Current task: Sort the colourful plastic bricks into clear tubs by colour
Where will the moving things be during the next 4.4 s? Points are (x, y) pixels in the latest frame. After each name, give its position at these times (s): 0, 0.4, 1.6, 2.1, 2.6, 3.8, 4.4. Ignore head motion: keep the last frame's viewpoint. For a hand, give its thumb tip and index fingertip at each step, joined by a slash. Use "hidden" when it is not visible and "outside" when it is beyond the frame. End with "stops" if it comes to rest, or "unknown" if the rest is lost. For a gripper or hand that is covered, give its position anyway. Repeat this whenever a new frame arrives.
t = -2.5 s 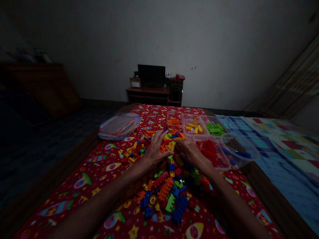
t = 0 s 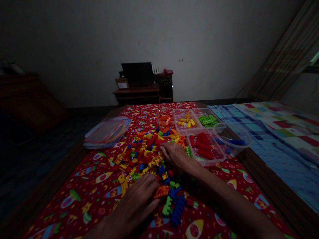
long orange brick: (161, 192) (152, 162) (166, 117) hidden hidden hidden hidden
long orange brick: (142, 134) (142, 134) hidden hidden hidden hidden (146, 127)
left hand: (160, 198)/(162, 190) (153, 169)/(152, 169) (161, 111)/(161, 111) (166, 132)/(162, 132) (168, 130)/(164, 130) unknown

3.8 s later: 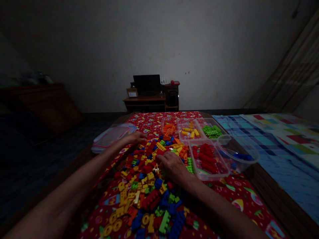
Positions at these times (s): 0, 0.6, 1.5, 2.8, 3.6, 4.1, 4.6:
long orange brick: hidden (150, 135) (164, 121) hidden hidden hidden hidden

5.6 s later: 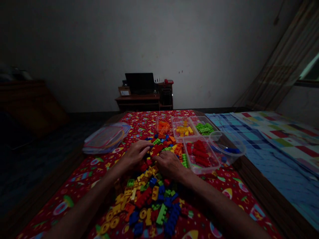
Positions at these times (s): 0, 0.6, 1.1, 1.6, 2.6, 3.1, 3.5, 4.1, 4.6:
long yellow brick: hidden hidden (156, 162) (147, 154) hidden hidden hidden hidden hidden
long red brick: hidden hidden hidden (144, 147) (144, 149) (147, 146) (147, 148) (150, 175) (149, 172)
left hand: (150, 147)/(153, 146) (145, 168)/(151, 163) (150, 167)/(152, 163) (141, 154)/(137, 164) (143, 143)/(145, 144) (146, 151)/(147, 146) (146, 151)/(147, 152) (151, 157)/(148, 162) (146, 155)/(146, 160)
right hand: (157, 161)/(154, 160) (161, 153)/(157, 154) (166, 153)/(164, 157) (164, 157)/(163, 158) (163, 157)/(162, 159) (163, 157)/(162, 159) (163, 157)/(162, 159) (159, 161)/(152, 158) (154, 179)/(148, 168)

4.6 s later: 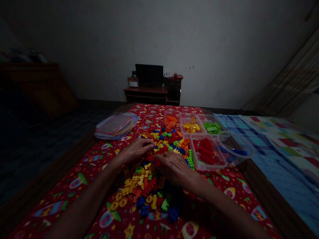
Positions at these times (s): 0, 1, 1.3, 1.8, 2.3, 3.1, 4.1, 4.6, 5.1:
small yellow brick: hidden (173, 150) (172, 150) (175, 143) (193, 130) hidden hidden hidden hidden
left hand: (155, 146)/(154, 150) (164, 157)/(168, 153) (164, 156)/(165, 156) (166, 158)/(167, 159) (166, 157)/(167, 157) (167, 159)/(169, 156) (167, 118)/(164, 109) (163, 144)/(165, 142) (165, 145)/(167, 142)
right hand: (161, 168)/(156, 157) (177, 154)/(180, 155) (178, 153)/(177, 152) (181, 150)/(175, 142) (191, 132)/(189, 124) (188, 141)/(184, 136) (188, 146)/(183, 147) (186, 150)/(181, 150) (182, 139)/(178, 139)

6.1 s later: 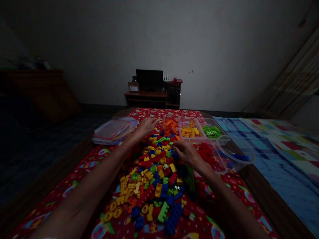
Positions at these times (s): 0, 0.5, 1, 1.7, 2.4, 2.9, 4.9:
small blue brick: hidden hidden hidden (160, 151) (163, 155) (229, 136) hidden
right hand: (174, 147)/(171, 149) (176, 155)/(171, 155) (178, 157)/(172, 154) (175, 154)/(168, 150) (167, 154)/(170, 155) (225, 137)/(223, 136) (186, 151)/(178, 145)

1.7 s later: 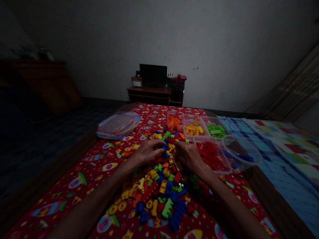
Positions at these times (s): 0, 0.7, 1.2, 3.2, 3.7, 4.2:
small blue brick: (165, 148) (167, 152) (235, 136) hidden hidden hidden
left hand: (164, 150)/(167, 146) (164, 149)/(166, 149) (150, 137)/(151, 137) (158, 149)/(161, 149) (156, 148)/(158, 148) (156, 149)/(158, 149)
right hand: (179, 151)/(173, 147) (171, 152)/(174, 152) (231, 137)/(229, 136) (191, 149)/(183, 143) (232, 134)/(228, 129) (197, 144)/(192, 146)

